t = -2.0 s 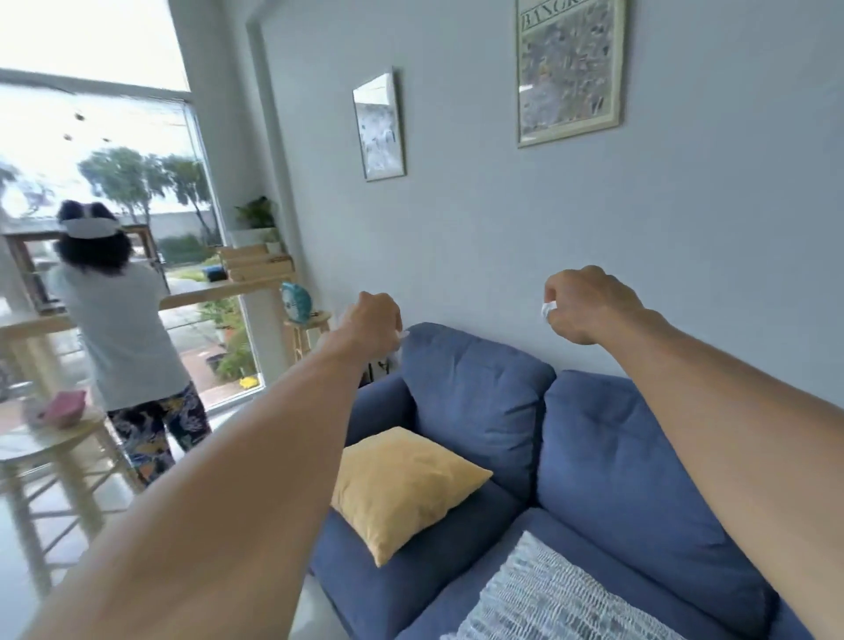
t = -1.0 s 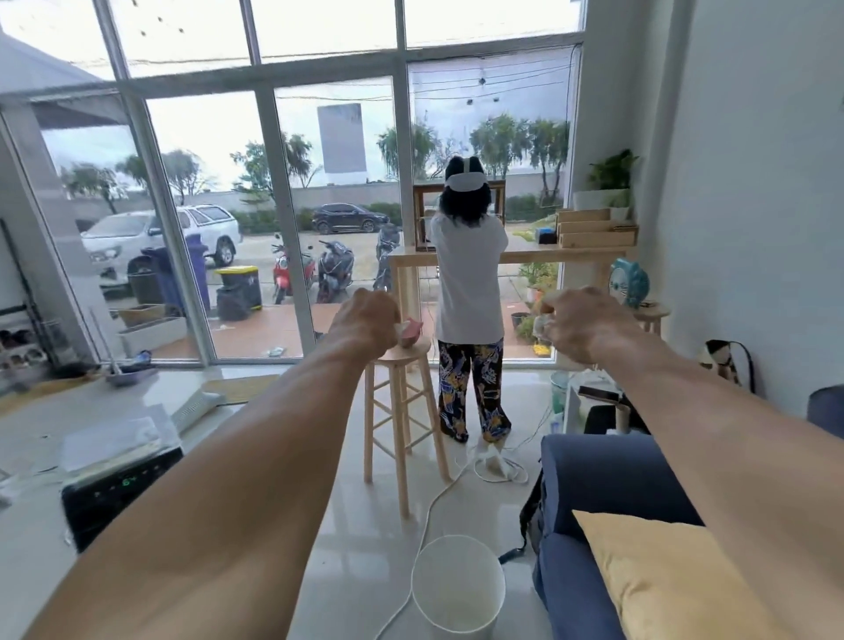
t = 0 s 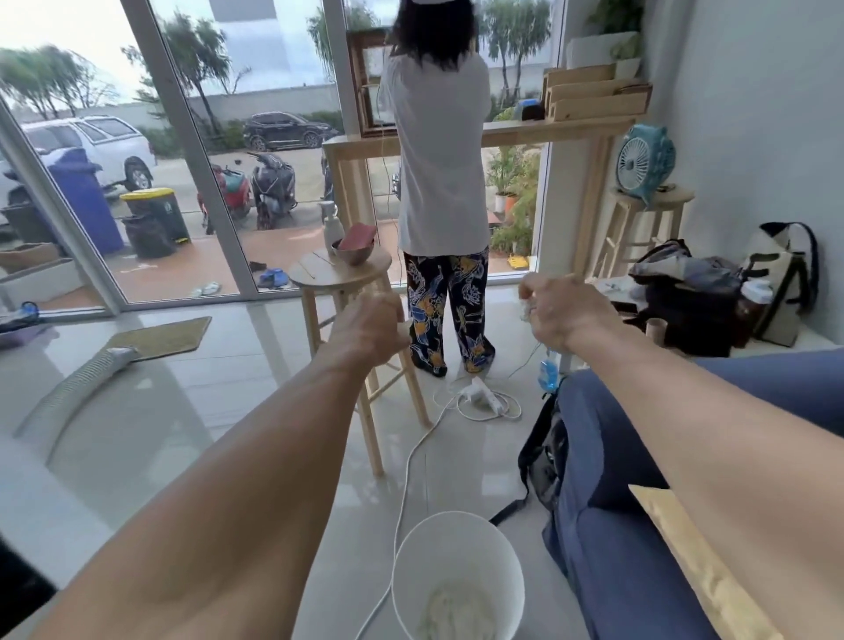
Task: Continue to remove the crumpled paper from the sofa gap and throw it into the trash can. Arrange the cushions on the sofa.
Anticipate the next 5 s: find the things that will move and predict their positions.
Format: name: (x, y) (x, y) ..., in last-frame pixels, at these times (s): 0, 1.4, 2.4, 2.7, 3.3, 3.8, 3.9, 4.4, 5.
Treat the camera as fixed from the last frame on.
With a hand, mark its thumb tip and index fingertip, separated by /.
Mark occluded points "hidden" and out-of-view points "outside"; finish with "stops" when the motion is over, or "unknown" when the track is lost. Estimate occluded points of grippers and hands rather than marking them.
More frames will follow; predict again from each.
crumpled white paper: (404, 330) (405, 567) hidden hidden hidden hidden hidden hidden hidden
left hand: (406, 331)/(403, 323) (411, 571)/(410, 563) (463, 610)/(446, 603) (450, 570)/(435, 560) (434, 516)/(414, 484) (423, 441)/(401, 404) (421, 398)/(397, 361) (435, 98)/(395, 65) (670, 23)/outside
right hand: (545, 302)/(523, 296) (493, 565)/(471, 537) (495, 584)/(499, 550) (496, 574)/(500, 544) (488, 517)/(494, 476) (491, 438)/(501, 392) (491, 393)/(504, 346) (545, 46)/(563, 8) outside

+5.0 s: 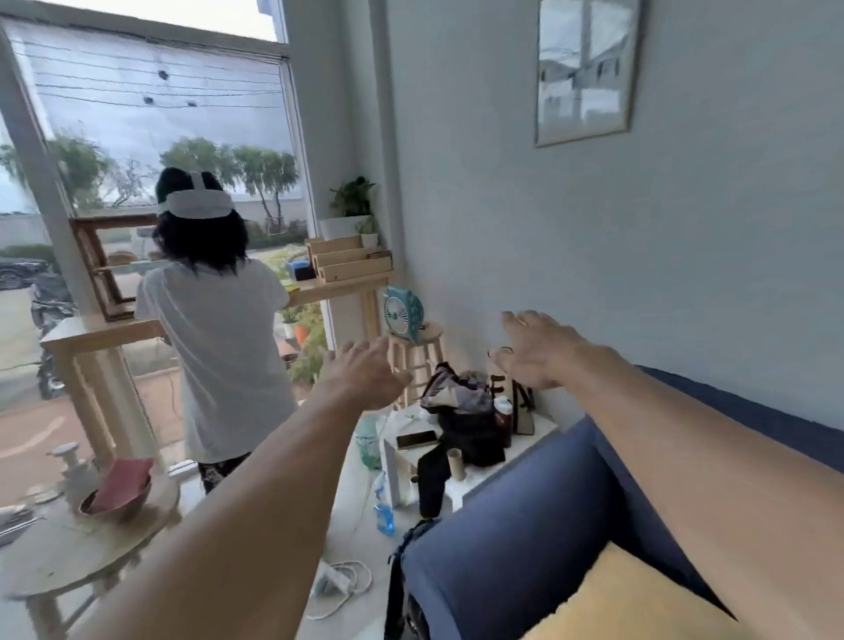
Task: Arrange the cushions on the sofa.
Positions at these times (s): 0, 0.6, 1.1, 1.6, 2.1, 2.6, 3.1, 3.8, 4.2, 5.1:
yellow cushion: (630, 610) (630, 610) (630, 610) (630, 610) outside (731, 553) (743, 535) (741, 537) (741, 565) (714, 589)
left hand: (412, 369)/(385, 334) (651, 394)/(629, 362) (709, 481)/(683, 461) (641, 566)/(609, 548) (647, 593)/(612, 607) (673, 525)/(654, 529) (670, 507)/(659, 506) (675, 443)/(652, 426) (713, 495)/(700, 467) outside/(829, 477)
right hand: (493, 346)/(506, 314) (775, 393)/(800, 364) outside outside outside (820, 635)/outside (830, 609)/outside outside (804, 541)/outside outside

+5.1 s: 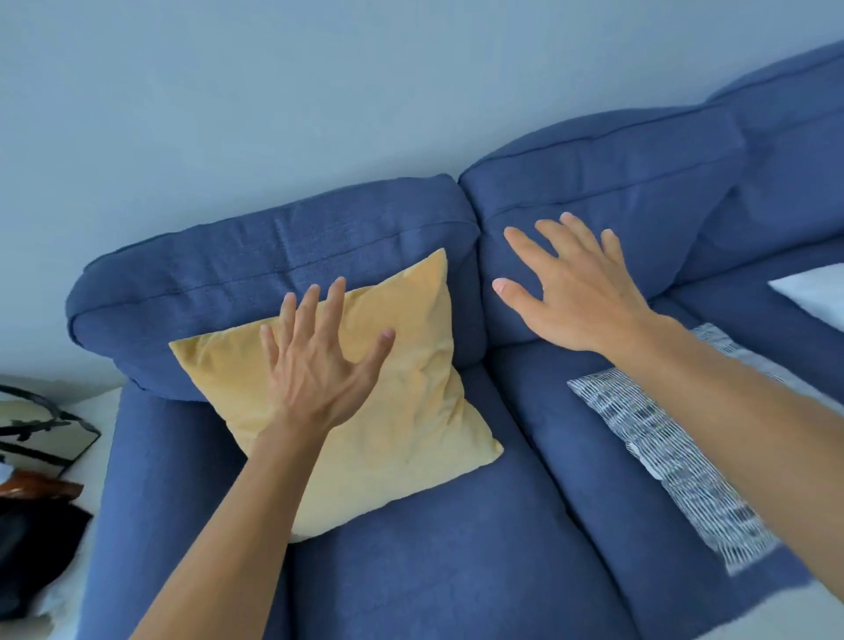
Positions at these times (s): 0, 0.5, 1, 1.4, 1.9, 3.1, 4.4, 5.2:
striped gray and white cushion: (686, 449) (686, 449) (686, 449) (686, 449) (701, 460) (618, 298) (629, 294) (612, 296)
left hand: (388, 328)/(338, 279) (813, 348)/(674, 257) outside/(759, 273) (792, 319)/(697, 303) (674, 378)/(615, 410) (586, 265)/(586, 265) (662, 256)/(619, 226) outside
right hand: (499, 278)/(512, 224) outside outside outside (746, 342)/(746, 322) (708, 213)/(702, 215) (705, 229)/(681, 203) outside

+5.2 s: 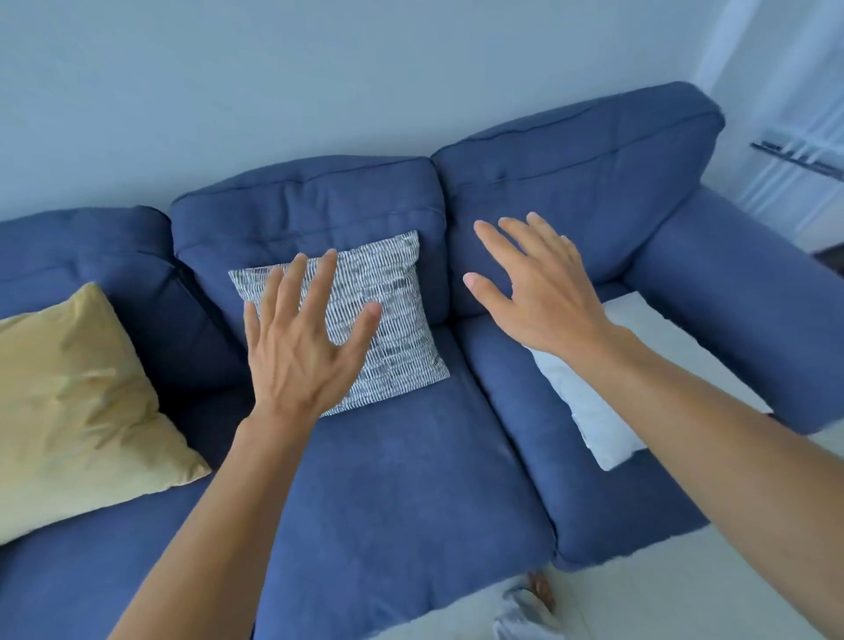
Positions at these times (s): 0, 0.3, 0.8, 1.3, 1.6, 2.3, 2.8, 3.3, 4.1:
plain white cushion: (640, 380) (640, 380) (640, 380) (640, 380) (640, 380) (569, 442) (519, 332) (521, 324) (514, 317)
left hand: (376, 301)/(328, 252) (498, 298)/(442, 241) (692, 287)/(625, 259) (633, 298)/(584, 294) (589, 310)/(551, 318) (565, 313)/(555, 329) (552, 247)/(541, 255) (516, 209)/(517, 215) (567, 232)/(542, 213)
right hand: (470, 275)/(483, 234) (626, 277)/(629, 233) outside (752, 275)/(747, 251) (691, 284)/(691, 266) (647, 293)/(646, 298) (638, 231)/(641, 221) (628, 181)/(626, 193) (599, 222)/(588, 196)

